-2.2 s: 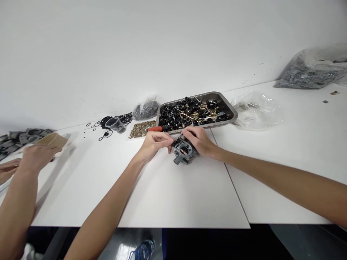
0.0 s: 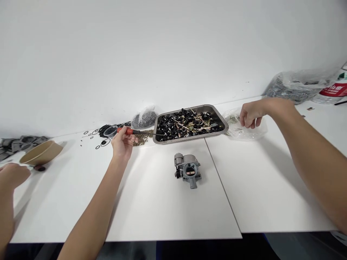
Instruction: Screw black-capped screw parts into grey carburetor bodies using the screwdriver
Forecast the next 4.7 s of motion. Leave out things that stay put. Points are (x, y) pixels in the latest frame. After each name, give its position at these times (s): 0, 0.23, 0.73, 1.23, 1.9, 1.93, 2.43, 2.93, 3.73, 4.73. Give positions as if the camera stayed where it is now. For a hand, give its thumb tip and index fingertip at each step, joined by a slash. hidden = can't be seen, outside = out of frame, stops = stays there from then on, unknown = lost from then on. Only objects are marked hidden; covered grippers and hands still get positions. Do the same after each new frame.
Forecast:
red-handled screwdriver: (131, 131) (123, 132) (119, 135) stops
round brass valve disc: hidden hidden hidden (237, 120) (203, 144) (200, 149) (192, 154) (195, 169) (192, 167) (190, 171)
left hand: (127, 126)/(129, 129) (116, 125)/(118, 130) (115, 129)/(113, 133) stops
right hand: (238, 103)/(248, 117) (239, 113)/(244, 108) (243, 130)/(241, 130) (239, 121)/(238, 121) (201, 141)/(203, 143) (200, 145)/(201, 147) (193, 161)/(188, 164) (193, 169)/(190, 175) (187, 165)/(188, 170) (190, 169)/(187, 174)

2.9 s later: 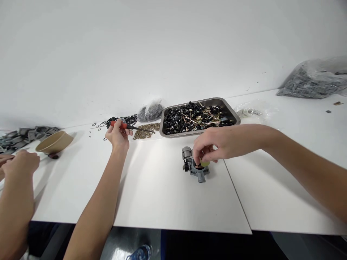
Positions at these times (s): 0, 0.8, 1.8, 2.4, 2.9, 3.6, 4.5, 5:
red-handled screwdriver: (126, 126) (126, 126) (127, 126) (124, 125) (136, 123) (147, 126) (155, 114) (163, 104)
left hand: (122, 119)/(119, 126) (122, 119)/(119, 126) (123, 120)/(121, 125) (119, 119)/(120, 124) (129, 114)/(133, 120) (141, 114)/(144, 122) unknown
right hand: (204, 162)/(200, 168) (197, 158)/(197, 163) (200, 163)/(196, 167) (195, 165)/(192, 161) (181, 141)/(181, 135) (180, 147)/(182, 147) (187, 144)/(190, 142) (209, 171)/(183, 152)

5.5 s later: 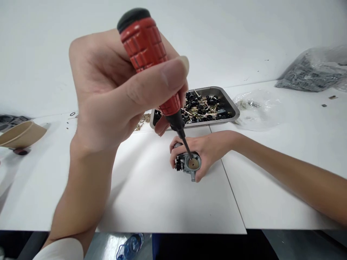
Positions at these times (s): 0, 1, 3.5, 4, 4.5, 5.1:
red-handled screwdriver: (169, 103) (191, 115) hidden hidden hidden (200, 125)
left hand: (129, 58)/(149, 59) (216, 108)/(184, 124) unknown
right hand: (200, 183)/(175, 170) (199, 185)/(174, 167) (199, 190)/(176, 169) (202, 193)/(177, 168) (200, 190)/(176, 168) (199, 184)/(176, 169)

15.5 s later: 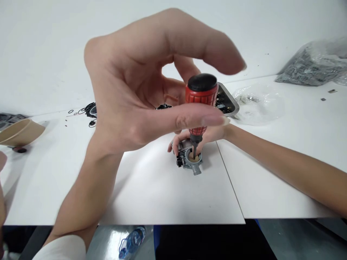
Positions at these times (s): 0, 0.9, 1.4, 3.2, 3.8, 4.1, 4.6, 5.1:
grey carburetor body: (190, 156) (190, 156) (190, 155) (187, 159) (184, 171) (197, 180) outside outside
red-handled screwdriver: hidden (209, 116) (210, 116) hidden (93, 139) (137, 142) (168, 140) (169, 140)
right hand: (193, 159)/(178, 155) (192, 159)/(178, 155) (191, 157)/(177, 155) (188, 154)/(178, 153) (180, 187)/(179, 165) (200, 188)/(193, 171) outside outside

